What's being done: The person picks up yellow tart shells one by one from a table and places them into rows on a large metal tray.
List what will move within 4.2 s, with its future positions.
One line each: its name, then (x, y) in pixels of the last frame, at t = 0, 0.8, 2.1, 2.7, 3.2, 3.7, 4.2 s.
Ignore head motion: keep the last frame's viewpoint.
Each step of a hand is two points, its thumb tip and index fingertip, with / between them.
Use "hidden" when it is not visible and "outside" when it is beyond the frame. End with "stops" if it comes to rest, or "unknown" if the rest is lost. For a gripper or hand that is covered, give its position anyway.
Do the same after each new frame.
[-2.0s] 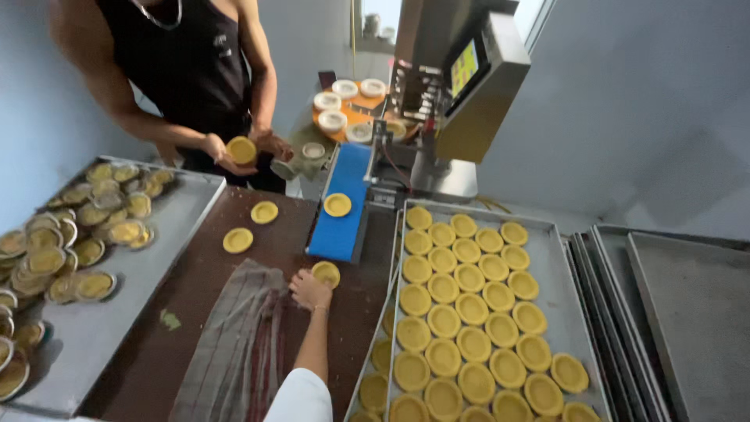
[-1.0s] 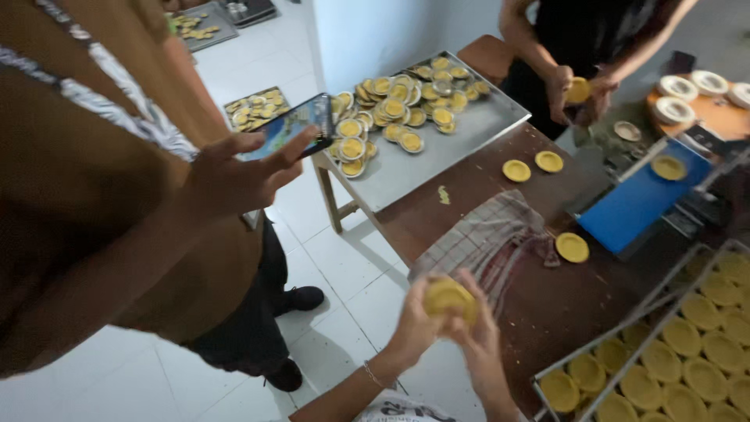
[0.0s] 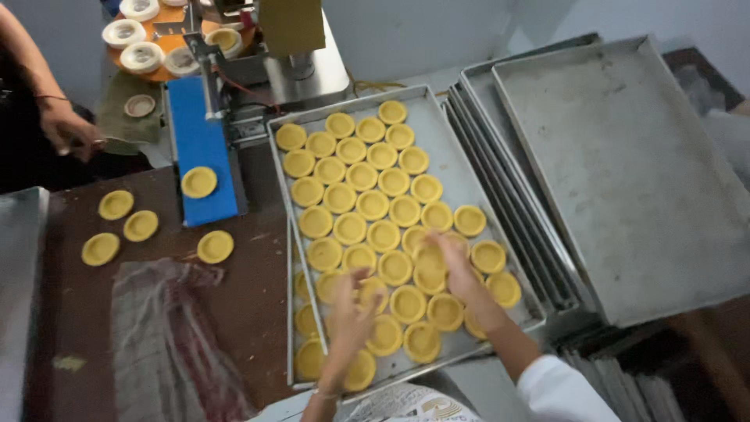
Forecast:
yellow tart shell: (429, 257) (455, 196) stops
yellow tart shell: (214, 246) (214, 246) (290, 369) (427, 237) (437, 160) (440, 171) (440, 171)
yellow tart shell: (199, 182) (199, 182) (199, 182) (199, 182) (199, 182) (212, 251) (222, 356)
left hand: (381, 298)/(370, 279) (208, 268)/(194, 277) (307, 376)/(307, 350) (373, 290)/(358, 269) (300, 309)/(298, 301) (226, 258)/(197, 262) (259, 346)/(251, 332)
right hand: (431, 239)/(428, 240) (454, 232)/(459, 214) (258, 412)/(273, 333) (433, 219)/(427, 223) (442, 176)/(441, 161) (434, 248)/(433, 234) (220, 414)/(256, 325)

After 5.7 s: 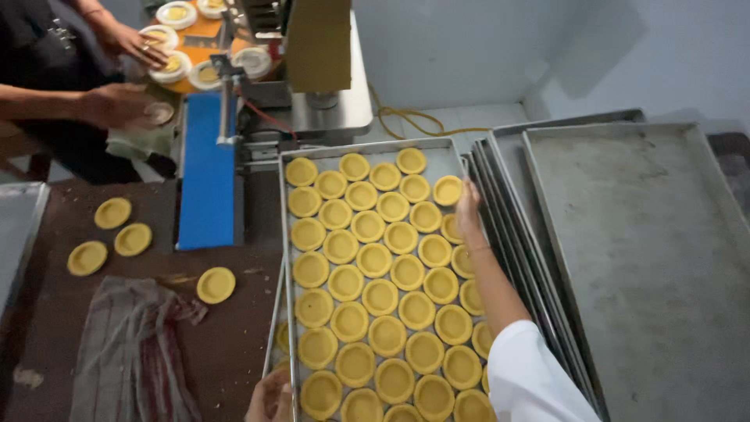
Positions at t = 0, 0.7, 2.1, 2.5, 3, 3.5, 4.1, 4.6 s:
yellow tart shell: (216, 285) (223, 282) outside (347, 393) (440, 162) (434, 172) stops
large metal tray: (645, 270) (645, 270) (645, 270) (645, 270) (645, 270) (645, 270) (647, 294) (580, 321)
left hand: (288, 388)/(283, 375) (236, 288)/(206, 282) outside (338, 378)/(323, 345) unknown
right hand: (469, 174)/(464, 173) (444, 328)/(447, 312) outside (350, 377)/(343, 356) (467, 147)/(455, 155) (453, 219)/(461, 198) (560, 378)/(571, 395) (666, 403)/(713, 420)

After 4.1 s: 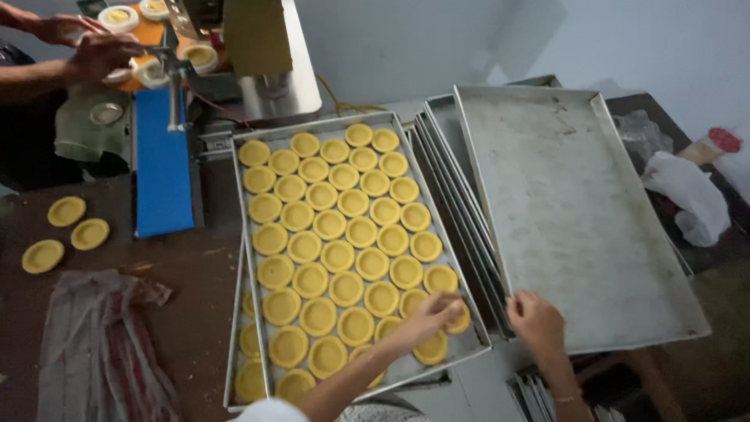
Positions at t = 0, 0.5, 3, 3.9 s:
large metal tray: (568, 217) (520, 252) (306, 228) (306, 228)
yellow tart shell: (42, 256) (42, 256) (36, 252) (133, 296)
yellow tart shell: (89, 233) (89, 233) (89, 233) (110, 399)
left hand: (456, 308)/(460, 304) (439, 314)/(439, 281) (68, 265)/(37, 271) (134, 396)/(125, 386)
right hand: (512, 308)/(523, 321) (601, 317)/(640, 325) (193, 324)/(197, 310) (170, 296)/(173, 273)

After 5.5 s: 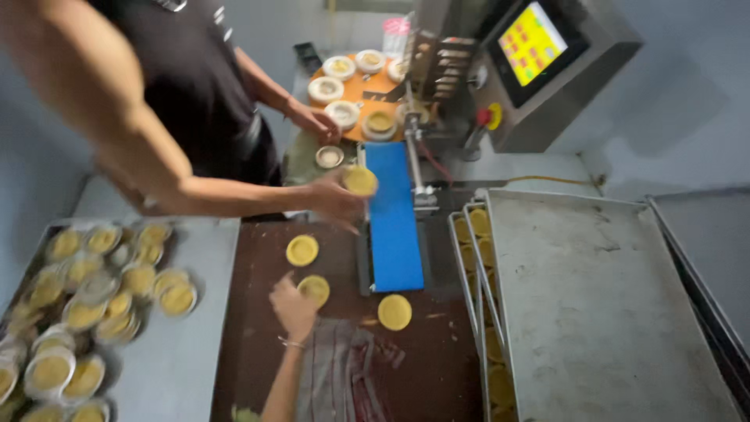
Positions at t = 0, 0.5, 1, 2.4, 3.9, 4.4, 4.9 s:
yellow tart shell: (313, 291) (317, 292) hidden (533, 387) stops
yellow tart shell: (395, 312) (395, 312) (395, 312) (402, 314) outside (534, 330) (527, 344)
yellow tart shell: hidden (387, 304) (387, 304) (387, 304) (387, 304) (387, 304) (384, 342)

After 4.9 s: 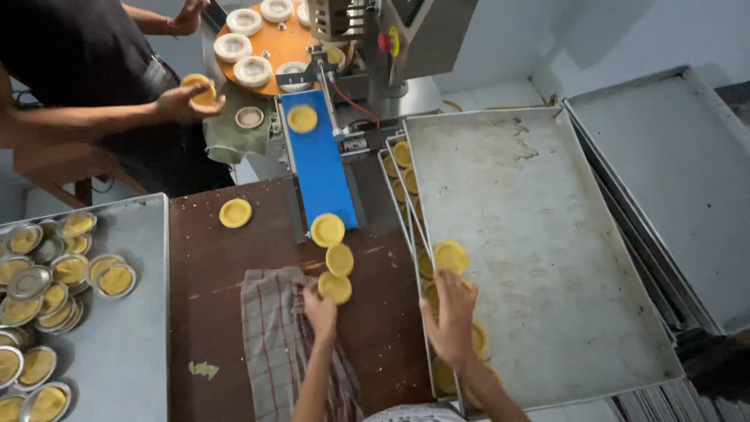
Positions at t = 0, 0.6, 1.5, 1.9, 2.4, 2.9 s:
yellow tart shell: (334, 287) (386, 363) (396, 381) (449, 216) (440, 218) (444, 231)
yellow tart shell: (340, 259) (340, 259) (340, 259) (340, 259) (341, 318) (424, 378)
left hand: (334, 294)/(326, 282) (406, 372)/(393, 351) (390, 359)/(394, 349) (339, 277)/(316, 282) (347, 314)/(339, 312) (413, 358)/(403, 341)
right hand: (422, 303)/(433, 275) (380, 392)/(380, 333) (384, 351)/(367, 343) (465, 207)/(456, 208) (424, 250)/(431, 226) (400, 367)/(401, 318)

